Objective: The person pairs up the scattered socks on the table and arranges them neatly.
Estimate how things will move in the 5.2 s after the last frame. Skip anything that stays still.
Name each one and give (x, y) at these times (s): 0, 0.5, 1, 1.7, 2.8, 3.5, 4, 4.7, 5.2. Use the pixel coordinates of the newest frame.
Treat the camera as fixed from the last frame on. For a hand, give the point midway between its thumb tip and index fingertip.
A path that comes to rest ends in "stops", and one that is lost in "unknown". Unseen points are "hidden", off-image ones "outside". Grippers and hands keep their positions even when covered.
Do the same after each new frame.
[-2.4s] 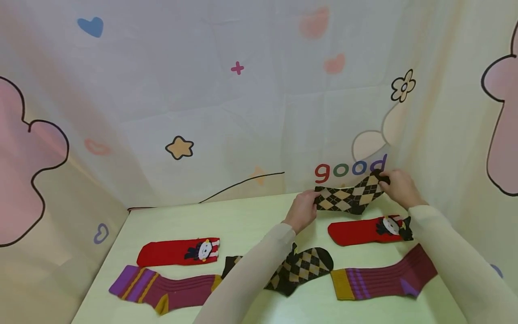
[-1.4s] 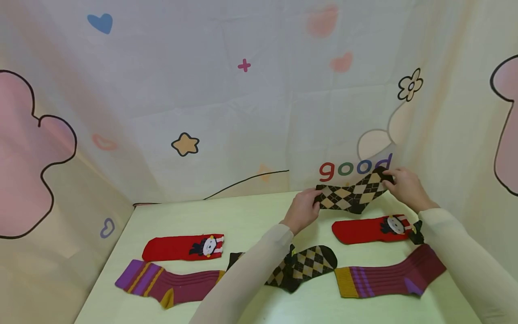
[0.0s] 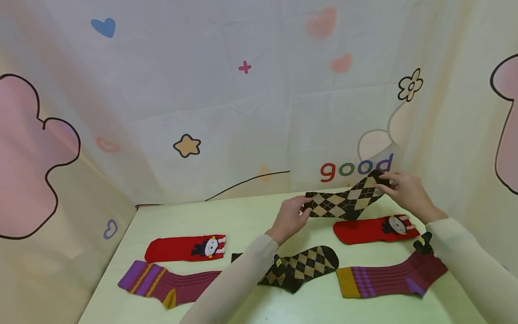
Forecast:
brown argyle sock: (346, 203) (340, 205) (333, 208) (323, 213) (307, 226) (297, 233) (291, 240) (287, 252) (287, 254)
left hand: (311, 201) (304, 202) (297, 203) (284, 208) (267, 219) (257, 225) (251, 232) (246, 242) (245, 245)
right hand: (373, 182) (369, 184) (365, 187) (358, 193) (346, 206) (340, 214) (335, 223) (331, 233) (330, 234)

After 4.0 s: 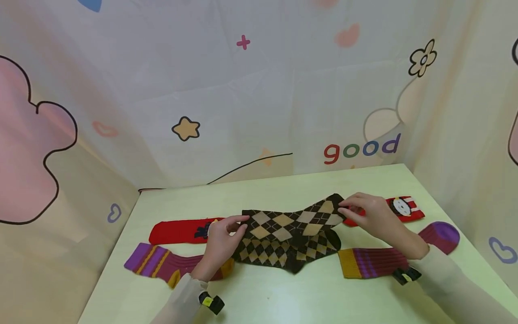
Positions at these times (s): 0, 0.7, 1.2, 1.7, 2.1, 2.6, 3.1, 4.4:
brown argyle sock: (293, 225) (289, 236) (289, 239) (288, 244) (289, 249) stops
left hand: (253, 217) (248, 227) (247, 229) (247, 232) (248, 235) (249, 237) (249, 238) (250, 241)
right hand: (337, 207) (334, 217) (333, 219) (331, 223) (329, 228) (328, 232) stops

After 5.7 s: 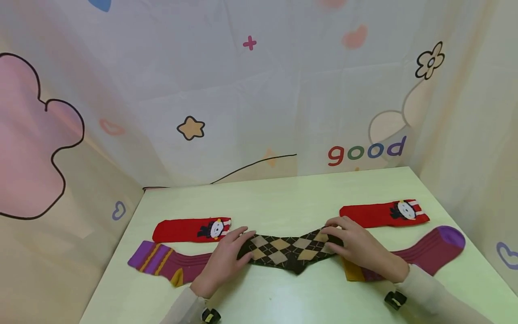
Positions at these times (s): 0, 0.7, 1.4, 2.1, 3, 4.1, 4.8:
brown argyle sock: (291, 251) (290, 252) (290, 252) (290, 252) (290, 250) (288, 235) (287, 224)
left hand: (259, 238) (271, 245) (273, 250) (272, 253) (272, 252) (273, 235) (273, 225)
right hand: (322, 236) (309, 243) (308, 250) (308, 250) (309, 249) (308, 234) (305, 223)

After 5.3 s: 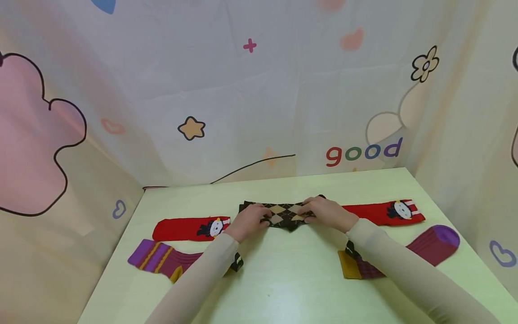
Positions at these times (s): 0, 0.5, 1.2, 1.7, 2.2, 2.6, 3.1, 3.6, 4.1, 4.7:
brown argyle sock: (285, 215) (284, 208) (282, 198) (282, 195) (281, 190) (281, 188) stops
left hand: (272, 216) (272, 210) (268, 201) (267, 194) (267, 195) (269, 195) (269, 193) (269, 193) (267, 190) (255, 188)
right hand: (302, 215) (300, 208) (299, 198) (297, 194) (298, 191) (299, 190) (300, 189) (299, 190) (296, 185) (284, 184)

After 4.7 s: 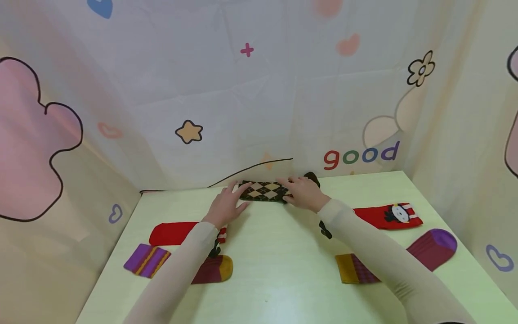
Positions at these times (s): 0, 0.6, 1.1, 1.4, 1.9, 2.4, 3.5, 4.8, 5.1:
left hand: (253, 191) (235, 197) (218, 202) (211, 206) (198, 212) (190, 221) (183, 227) stops
right hand: (282, 188) (263, 192) (253, 197) (247, 199) (232, 205) (223, 213) (215, 227) (218, 230) (218, 231)

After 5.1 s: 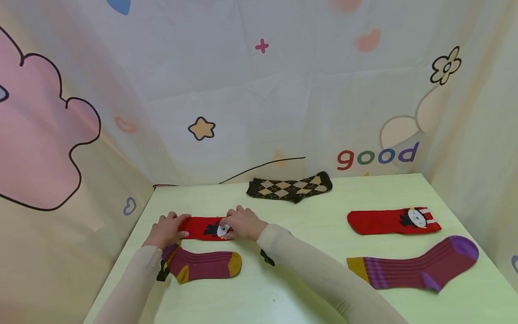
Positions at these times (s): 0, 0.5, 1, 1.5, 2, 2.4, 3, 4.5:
red sock with cartoon face: (199, 228) (199, 229) (200, 229) (199, 229) (197, 229) (198, 229) (200, 229) (225, 212)
left hand: (197, 221) (197, 221) (195, 222) (194, 221) (188, 220) (184, 220) (184, 217) (201, 203)
right hand: (228, 227) (228, 227) (230, 228) (228, 226) (225, 223) (227, 221) (230, 220) (258, 203)

